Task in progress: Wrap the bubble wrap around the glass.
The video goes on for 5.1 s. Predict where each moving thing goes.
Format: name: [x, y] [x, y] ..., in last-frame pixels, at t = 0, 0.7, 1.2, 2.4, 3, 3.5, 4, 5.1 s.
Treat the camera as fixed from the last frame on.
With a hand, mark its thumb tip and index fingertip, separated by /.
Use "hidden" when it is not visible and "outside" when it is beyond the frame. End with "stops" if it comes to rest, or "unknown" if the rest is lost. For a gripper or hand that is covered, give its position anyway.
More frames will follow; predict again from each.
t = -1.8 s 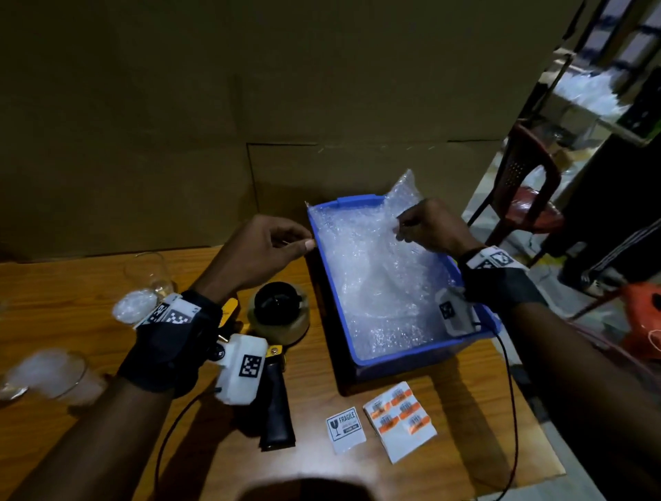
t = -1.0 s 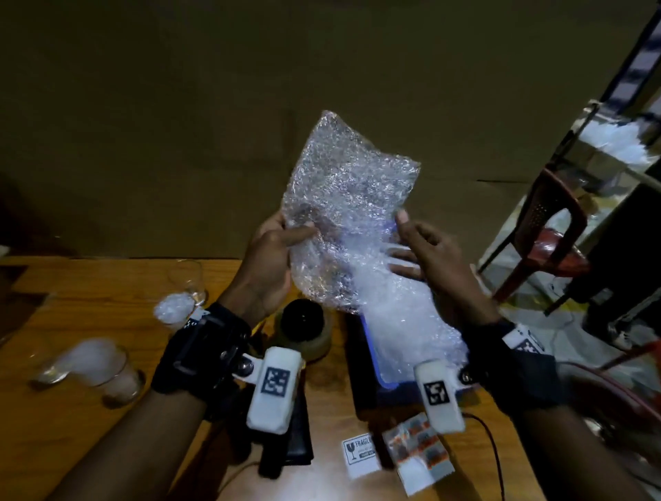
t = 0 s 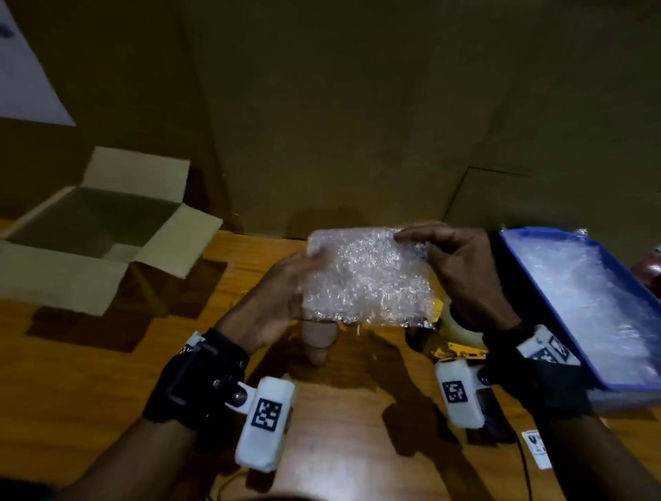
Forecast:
small bubble wrap sheet: [369, 277] [361, 254] [372, 197] [361, 242] [361, 244] [357, 251] [356, 256] [356, 257]
left hand: [332, 247]/[341, 252] [294, 229]/[318, 239] [342, 208]/[333, 192] [348, 255]/[343, 255] [350, 260]/[348, 258] [348, 263]/[348, 260] [350, 264]/[352, 260] [353, 262]/[350, 260]
right hand: [429, 252]/[398, 235] [404, 262]/[388, 244] [382, 206]/[384, 180] [364, 259]/[362, 221] [361, 246]/[361, 245] [366, 243]/[366, 248] [363, 249]/[366, 247] [370, 236]/[371, 244]

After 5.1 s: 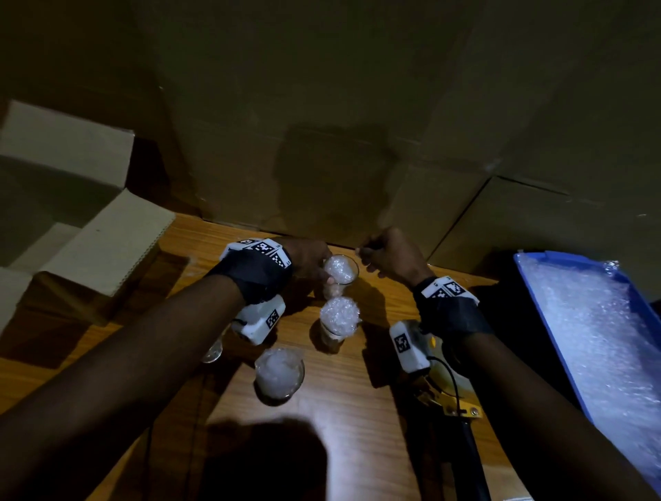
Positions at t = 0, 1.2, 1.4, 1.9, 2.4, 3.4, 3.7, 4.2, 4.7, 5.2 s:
small bubble wrap sheet: hidden hidden hidden [579, 359] outside [612, 376] [612, 376] [645, 395] outside outside
left hand: [334, 279]/[333, 273] [606, 401]/[568, 367] [612, 402]/[592, 373] [593, 377]/[577, 355] outside/[621, 337] [651, 359]/[646, 349] [629, 352]/[631, 345] [614, 348]/[601, 333] outside outside/[623, 247]
right hand: [359, 249]/[358, 258] [650, 343]/[649, 347] [596, 376]/[597, 342] [560, 354]/[558, 338] outside [631, 414]/[633, 376] [601, 417]/[596, 377] [642, 371]/[649, 364] outside outside

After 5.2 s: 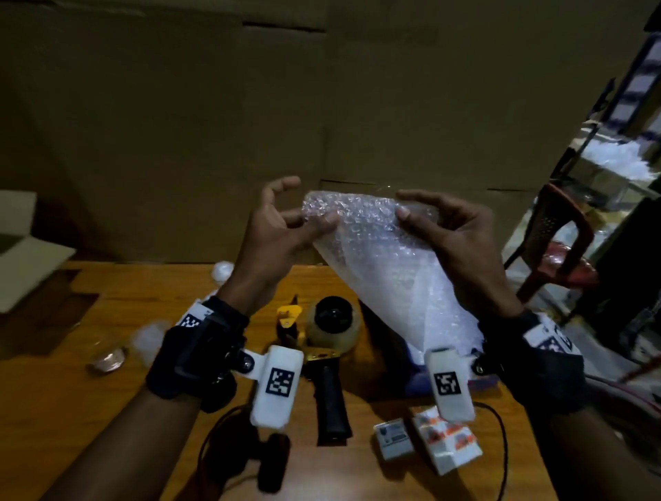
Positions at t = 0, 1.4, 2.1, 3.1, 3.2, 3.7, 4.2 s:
small bubble wrap sheet: [393, 258] [177, 294] [147, 313] [28, 340] [27, 325] [94, 292] [87, 314]
left hand: [332, 219]/[303, 181] [136, 274]/[130, 243] [93, 302]/[110, 286] outside outside [52, 353]/[41, 320] [90, 356]/[87, 325]
right hand: [399, 214]/[399, 191] [189, 254]/[204, 235] [191, 258]/[170, 255] [82, 291]/[64, 286] [62, 283]/[59, 282] [111, 273]/[93, 263] [109, 290]/[90, 293]

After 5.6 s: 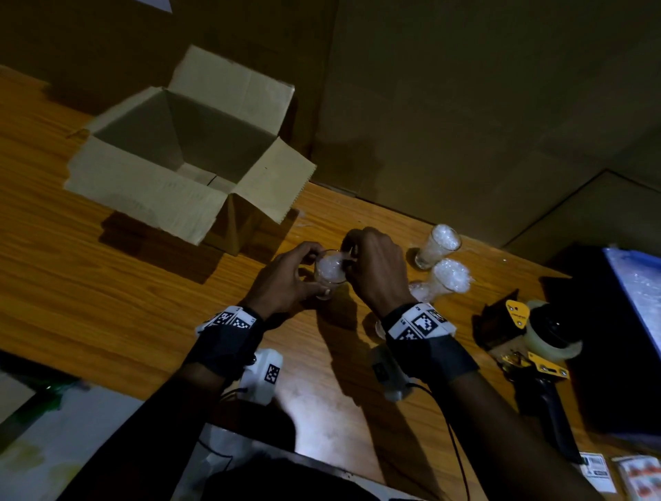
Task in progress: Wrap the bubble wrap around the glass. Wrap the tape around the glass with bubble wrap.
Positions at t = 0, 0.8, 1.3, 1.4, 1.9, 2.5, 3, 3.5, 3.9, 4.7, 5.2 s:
large bubble wrap sheet: hidden hidden hidden hidden hidden hidden outside [640, 342] outside outside [541, 410]
left hand: [331, 287]/[326, 254] [325, 286]/[327, 252] [327, 287]/[328, 254] [326, 288]/[328, 256] [321, 273]/[314, 225] [638, 347]/[635, 316] outside outside outside outside [499, 367]/[482, 370]
right hand: [347, 261]/[342, 250] [328, 295]/[332, 266] [337, 302]/[328, 276] [339, 304]/[328, 275] [413, 243]/[392, 226] outside outside [628, 321]/[629, 311] outside outside [595, 382]/[590, 380]

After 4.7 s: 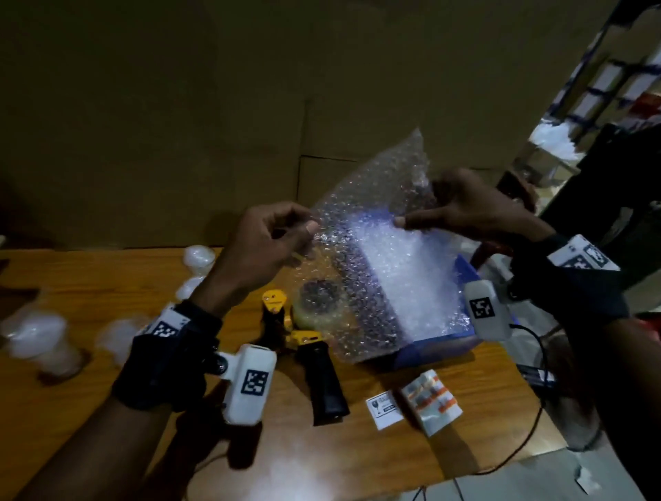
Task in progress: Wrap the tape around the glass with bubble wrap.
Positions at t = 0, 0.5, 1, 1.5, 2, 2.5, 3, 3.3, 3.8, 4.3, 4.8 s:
large bubble wrap sheet: [370, 253] [204, 395] [131, 496] outside [149, 455] [135, 455] [145, 457] [147, 460] [146, 466] [148, 464] [154, 460]
drinking glass stuffed with bubble wrap: [122, 341] [122, 341] [122, 341] [130, 357] [141, 353] [137, 385] [131, 395] [137, 401] [138, 400] [135, 404] [146, 401]
left hand: [311, 227]/[316, 227] [151, 374]/[146, 384] [69, 500]/outside [37, 493]/outside [84, 442]/[76, 451] [75, 413]/[50, 429] [128, 390]/[123, 363] [134, 417]/[135, 350] [134, 422]/[119, 387] [117, 420]/[115, 390] [129, 415]/[127, 399]
right hand: [397, 223]/[410, 221] [246, 345]/[248, 344] [212, 395]/[220, 386] [133, 390]/[147, 342] [154, 386]/[170, 341] [155, 408]/[155, 361] [144, 391]/[155, 372] [147, 419]/[179, 382] [161, 425]/[173, 380] [164, 421]/[176, 381] [168, 420]/[172, 377]

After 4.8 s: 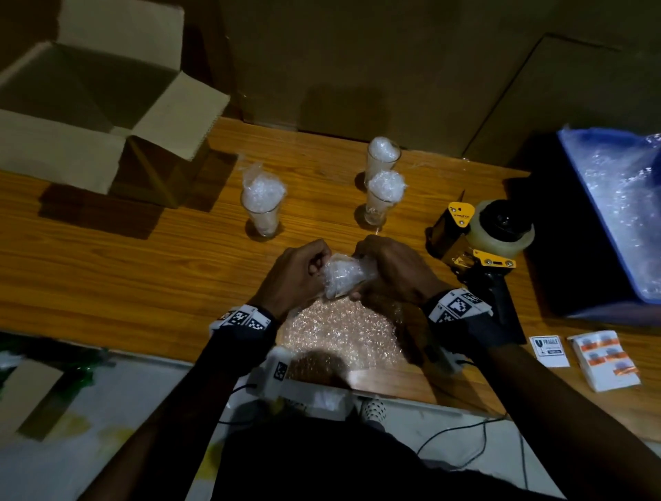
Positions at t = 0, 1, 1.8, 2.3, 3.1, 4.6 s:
large bubble wrap sheet: [341, 322] [347, 313] [352, 309] [353, 299] [359, 296] [367, 294]
drinking glass stuffed with bubble wrap: [347, 275] [358, 274] [361, 285] [362, 276] [362, 275] [368, 291]
left hand: [322, 281]/[326, 269] [346, 286]/[343, 281] [347, 300]/[331, 290] [351, 275]/[336, 253] [331, 286]/[336, 256] [351, 315]/[353, 268]
right hand: [352, 296]/[355, 261] [367, 273]/[372, 269] [366, 307]/[365, 270] [387, 286]/[390, 269] [397, 278]/[392, 269] [391, 311]/[396, 298]

